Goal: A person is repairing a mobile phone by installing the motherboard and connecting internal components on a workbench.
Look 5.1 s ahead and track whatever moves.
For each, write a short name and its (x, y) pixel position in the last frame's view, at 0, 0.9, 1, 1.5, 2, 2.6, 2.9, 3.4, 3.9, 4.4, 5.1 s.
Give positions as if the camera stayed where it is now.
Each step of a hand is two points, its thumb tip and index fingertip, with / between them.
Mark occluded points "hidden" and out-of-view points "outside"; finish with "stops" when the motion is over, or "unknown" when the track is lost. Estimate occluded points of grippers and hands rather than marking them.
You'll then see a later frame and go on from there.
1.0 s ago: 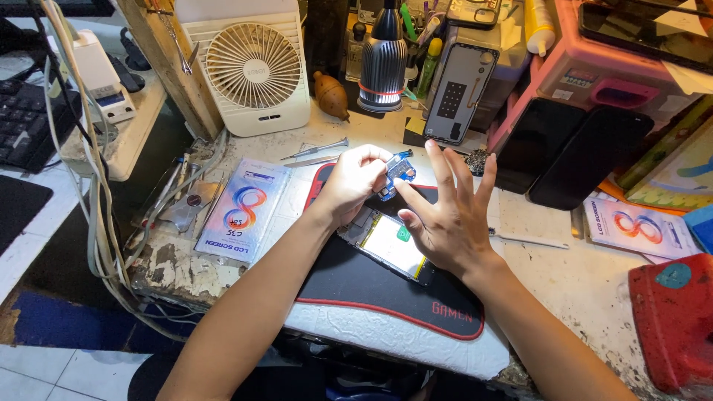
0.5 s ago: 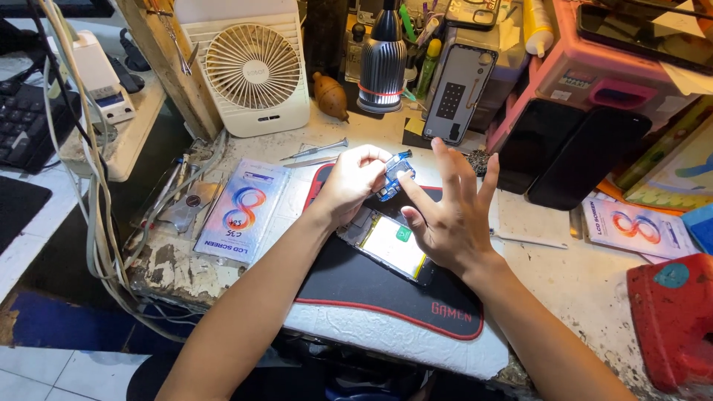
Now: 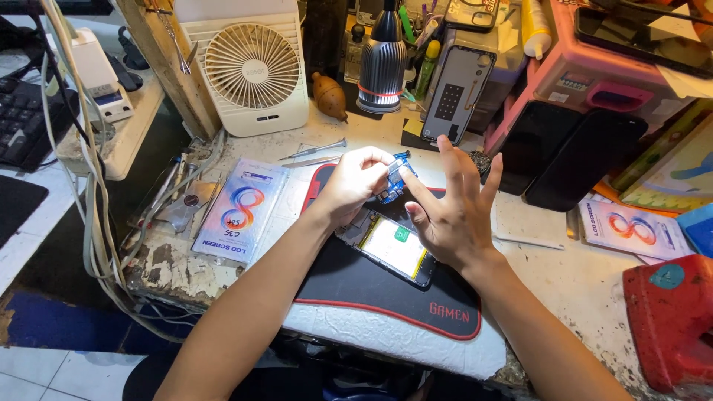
blue phone motherboard: (393, 177) (389, 171) (389, 171) (393, 173) (409, 196) (429, 178) (431, 177) (429, 177) (432, 178) (425, 182) (423, 183)
left hand: (388, 169)/(395, 162) (379, 163)/(387, 155) (379, 164)/(387, 155) (385, 166)/(392, 157) (402, 190)/(414, 179) (405, 175)/(407, 172) (407, 182)/(410, 175) (409, 178)/(410, 175) (409, 179)/(408, 176) (406, 182)/(406, 179) (402, 182)/(402, 179)
right hand: (409, 205)/(405, 173) (424, 188)/(439, 194) (422, 190)/(438, 195) (433, 182)/(440, 185) (427, 190)/(424, 197) (457, 172)/(449, 180) (461, 173)/(451, 181) (456, 173)/(450, 180) (456, 175)/(449, 180) (451, 180)/(448, 188) (448, 182)/(444, 188)

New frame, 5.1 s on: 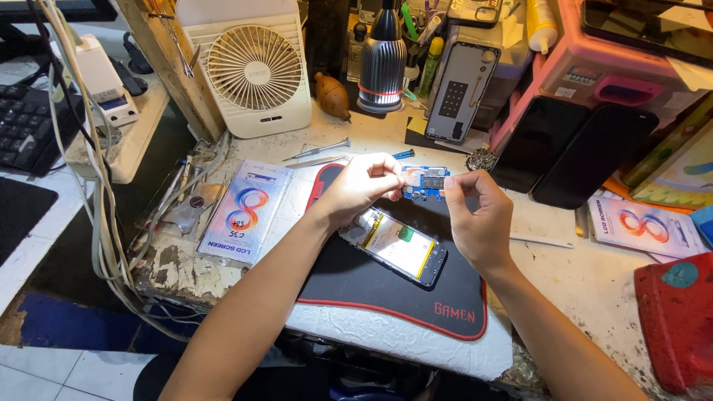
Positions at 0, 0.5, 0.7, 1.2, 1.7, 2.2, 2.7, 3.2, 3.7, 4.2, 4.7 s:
blue phone motherboard: (424, 183) (429, 180) (429, 179) (429, 178) (435, 176) (430, 177) (424, 172) (414, 171) (413, 173) (377, 144) (350, 139)
left hand: (404, 182)/(404, 179) (410, 180)/(410, 176) (409, 179)/(410, 173) (406, 177)/(410, 170) (411, 184)/(414, 174) (410, 185)/(411, 172) (403, 173)/(404, 161) (398, 156)/(392, 144) (399, 153)/(396, 143) (358, 131)/(360, 132) (333, 123)/(334, 129)
right hand: (450, 182)/(446, 188) (454, 175)/(451, 184) (456, 173)/(450, 182) (456, 172)/(450, 181) (462, 170)/(457, 179) (457, 170)/(454, 182) (450, 179)/(444, 186) (426, 193)/(425, 195) (421, 199)/(417, 199) (426, 194)/(417, 194) (402, 219)/(399, 216)

